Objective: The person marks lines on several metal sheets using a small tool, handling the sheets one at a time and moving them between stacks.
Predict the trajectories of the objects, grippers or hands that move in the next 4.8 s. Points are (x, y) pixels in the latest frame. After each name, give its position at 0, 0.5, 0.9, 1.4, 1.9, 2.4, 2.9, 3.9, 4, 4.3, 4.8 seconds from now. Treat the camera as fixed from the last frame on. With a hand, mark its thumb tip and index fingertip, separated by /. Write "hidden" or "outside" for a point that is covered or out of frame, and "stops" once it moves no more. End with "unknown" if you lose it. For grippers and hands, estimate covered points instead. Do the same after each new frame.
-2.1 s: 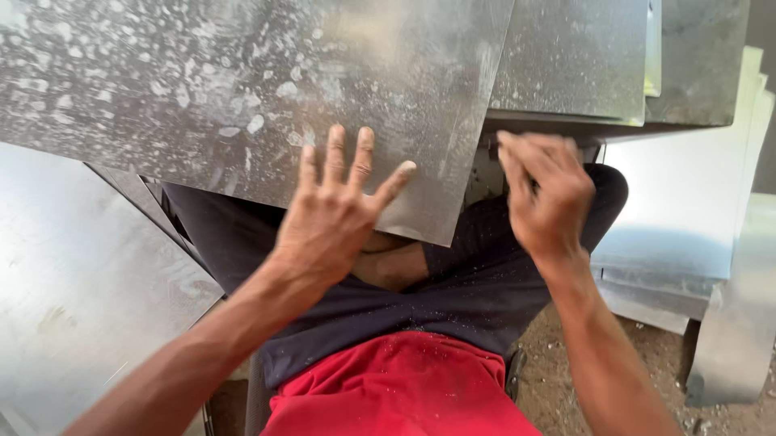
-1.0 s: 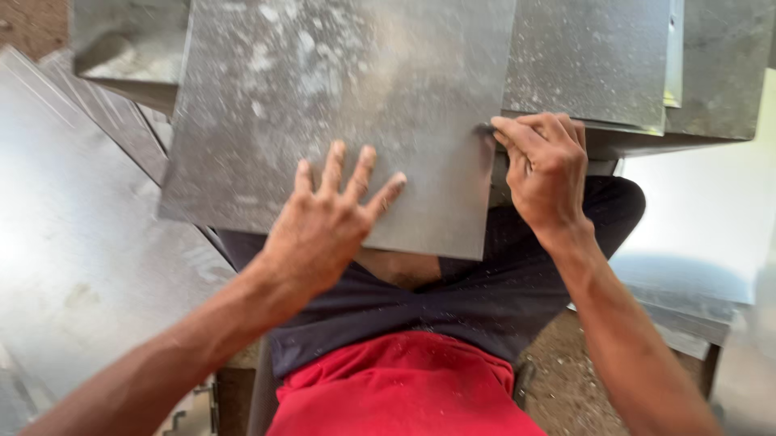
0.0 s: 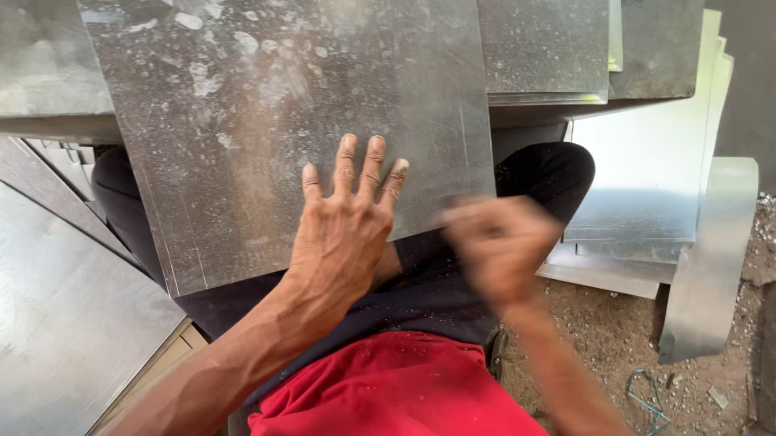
white-spotted metal sheet: (291, 85) (295, 80) (271, 94) (233, 104) (227, 95) outside outside outside stops
scratched shiny metal sheet: (543, 42) (543, 42) (543, 42) (543, 42) (543, 42) (543, 42) (543, 42) (308, 33) (255, 78) (228, 88) (240, 76)
small dark marking tool: (451, 207) (500, 214) (505, 214) (427, 138) (454, 223) (185, 318) (168, 406) (506, 254) (556, 252) (484, 167) (454, 187)
left hand: (362, 231)/(399, 158) (362, 229)/(399, 157) (305, 243)/(351, 178) (287, 247)/(332, 185) (331, 286)/(332, 304) outside outside (238, 186)/(301, 148) (185, 257)/(248, 187) (310, 240)/(373, 187) (325, 239)/(387, 176)
right hand: (481, 194)/(489, 190) (499, 226)/(504, 213) (489, 210)/(499, 198) (448, 147)/(436, 144) (444, 231)/(437, 230) (148, 338)/(182, 333) (166, 418)/(146, 417) (501, 262)/(489, 246) (538, 254)/(537, 236) (492, 180)/(499, 168) (424, 338)/(409, 337)

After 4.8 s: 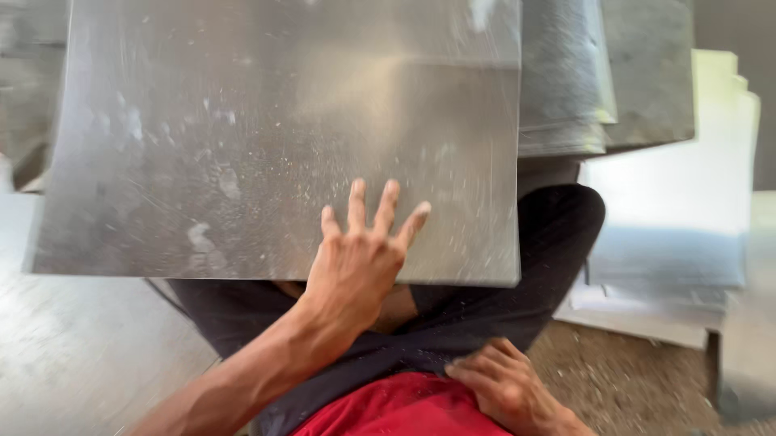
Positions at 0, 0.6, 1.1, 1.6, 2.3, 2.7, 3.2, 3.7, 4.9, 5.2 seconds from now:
scratched shiny metal sheet: (291, 121) (274, 133) (280, 132) (234, 134) (267, 135) (333, 128) (339, 130) (347, 120) (326, 125) (318, 127)
small dark marking tool: (487, 213) (449, 239) (534, 251) (525, 250) (504, 223) (491, 208) (465, 230) (437, 254) (500, 209) (477, 157)
left hand: (364, 263)/(422, 203) (384, 248)/(439, 184) (379, 247)/(437, 186) (306, 232)/(376, 197) (318, 261)/(381, 228) (340, 270)/(386, 215) (358, 256)/(408, 198) (400, 267)/(440, 188) (337, 246)/(400, 198) (350, 251)/(398, 205)
right hand: (461, 360)/(445, 358) (454, 242)/(462, 247) (538, 264)/(545, 248) (533, 251)/(541, 231) (495, 289)/(487, 287) (502, 222)/(504, 205) (442, 329)/(428, 326) (431, 262)/(443, 252) (506, 228)/(508, 217) (484, 171)/(485, 163)

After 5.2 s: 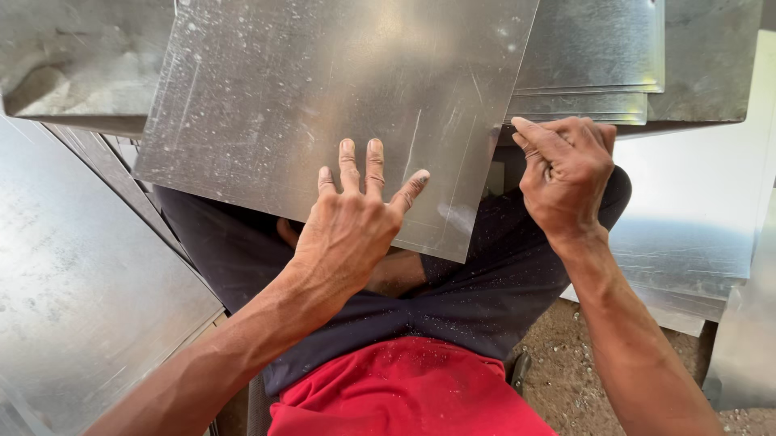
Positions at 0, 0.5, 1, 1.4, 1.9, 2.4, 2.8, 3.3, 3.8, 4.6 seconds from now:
scratched shiny metal sheet: (352, 73) (352, 88) (290, 58) (254, 76) (273, 92) (286, 80) (308, 86) (250, 57) (252, 64) (343, 67)
small dark marking tool: (509, 128) (532, 151) (557, 176) (505, 145) (537, 198) (629, 227) (578, 188) (514, 140) (492, 113) (539, 178)
left hand: (367, 216)/(422, 172) (330, 237)/(394, 200) (399, 180)/(456, 111) (356, 244)/(426, 179) (404, 229)/(451, 148) (402, 215)/(459, 151) (425, 221)/(478, 151) (338, 191)/(408, 146) (368, 192)/(414, 139) (347, 212)/(390, 154)
right hand: (515, 144)/(517, 135) (484, 294)/(476, 285) (566, 191)/(566, 175) (526, 162)/(509, 157) (541, 208)/(544, 200) (626, 211)/(621, 201) (509, 221)/(515, 247) (523, 170)/(527, 154) (506, 119)/(502, 111) (555, 189)/(555, 168)

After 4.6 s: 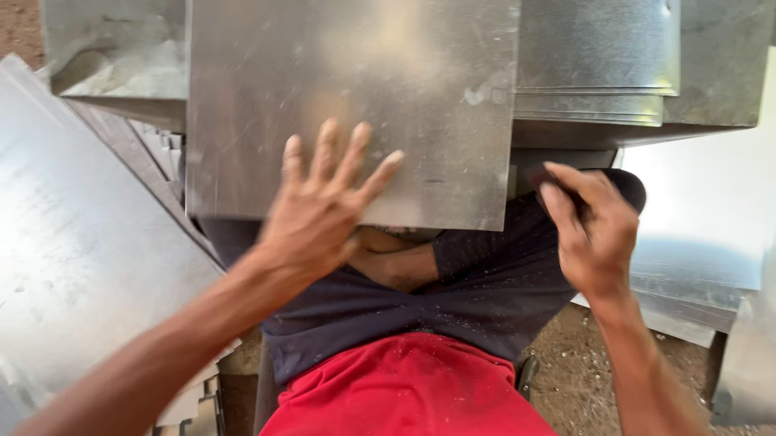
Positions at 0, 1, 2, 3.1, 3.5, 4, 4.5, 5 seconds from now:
scratched shiny metal sheet: (352, 67) (379, 73) (349, 87) (316, 74) (339, 71) (317, 57) (174, 123) (73, 263)
small dark marking tool: (538, 178) (543, 183) (559, 220) (536, 222) (490, 130) (505, 247) (346, 264) (148, 350)
left hand: (351, 207)/(394, 150) (393, 219)/(442, 151) (387, 216)/(442, 154) (324, 210)/(384, 159) (320, 209)/(375, 162) (380, 303)/(381, 303) (120, 355)/(130, 357) (66, 431)/(65, 435)
right hand: (553, 189)/(554, 168) (526, 196)/(518, 194) (571, 235)/(566, 220) (532, 213)/(539, 201) (509, 137)/(498, 134) (488, 247)/(475, 244) (318, 280)/(338, 285) (121, 377)/(144, 364)

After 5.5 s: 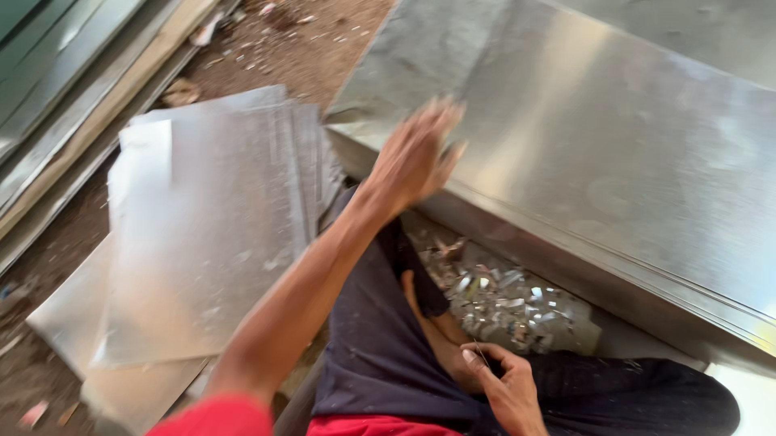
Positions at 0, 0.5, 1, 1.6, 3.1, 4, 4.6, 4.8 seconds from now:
brushed shiny metal sheet: (618, 157) (618, 157) (618, 157) (668, 172) (540, 178) (534, 190) (542, 194) (541, 188)
small dark marking tool: (483, 357) (600, 409) (582, 402) (600, 403) (688, 340) (718, 401) (731, 403) (656, 327)
left hand: (460, 148)/(456, 107) (576, 260)/(626, 242) (466, 163)/(465, 130) (494, 161)/(468, 128) (527, 301)/(601, 293) (560, 315)/(640, 300) (568, 315)/(651, 299) (567, 310)/(649, 294)
right hand: (471, 355)/(466, 350) (586, 407)/(576, 399) (568, 389)/(557, 380) (583, 389)/(572, 381) (693, 354)/(690, 352) (718, 411)/(723, 404) (720, 404)/(717, 399) (679, 334)/(683, 337)

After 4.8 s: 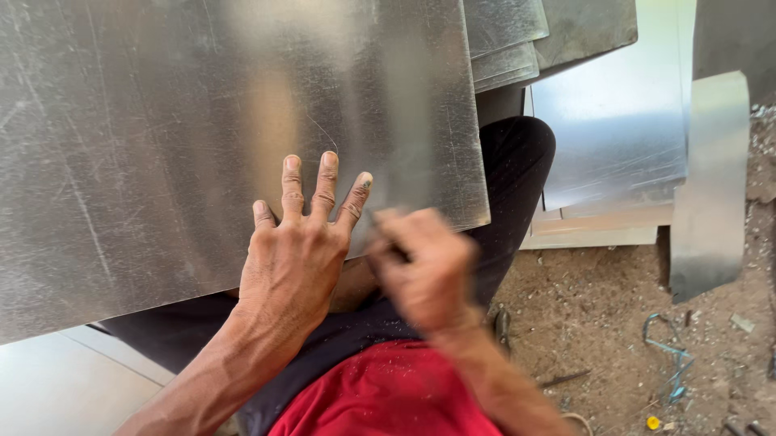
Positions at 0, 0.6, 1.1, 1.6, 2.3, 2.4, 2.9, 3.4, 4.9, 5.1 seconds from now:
brushed shiny metal sheet: (206, 121) (223, 130) (225, 130) (218, 142) (169, 106) (175, 99) (183, 128) (249, 126) (241, 109) (240, 105)
small dark marking tool: (378, 224) (440, 221) (519, 227) (488, 232) (437, 176) (434, 178) (531, 217) (417, 139) (473, 194) (370, 252)
left hand: (321, 248)/(374, 169) (320, 255)/(372, 170) (317, 249)/(375, 175) (320, 253)/(374, 175) (284, 231)/(332, 175) (294, 232)/(338, 175) (157, 279)/(252, 247) (290, 294)/(331, 223) (316, 247)/(350, 170) (317, 246)/(346, 172)
right hand: (399, 216)/(407, 211) (433, 230)/(439, 218) (525, 248)/(516, 230) (491, 238)/(498, 228) (457, 197)/(455, 188) (456, 187)/(443, 179) (536, 208)/(515, 202) (437, 145)/(432, 134) (478, 209)/(482, 193) (450, 220)/(455, 228)

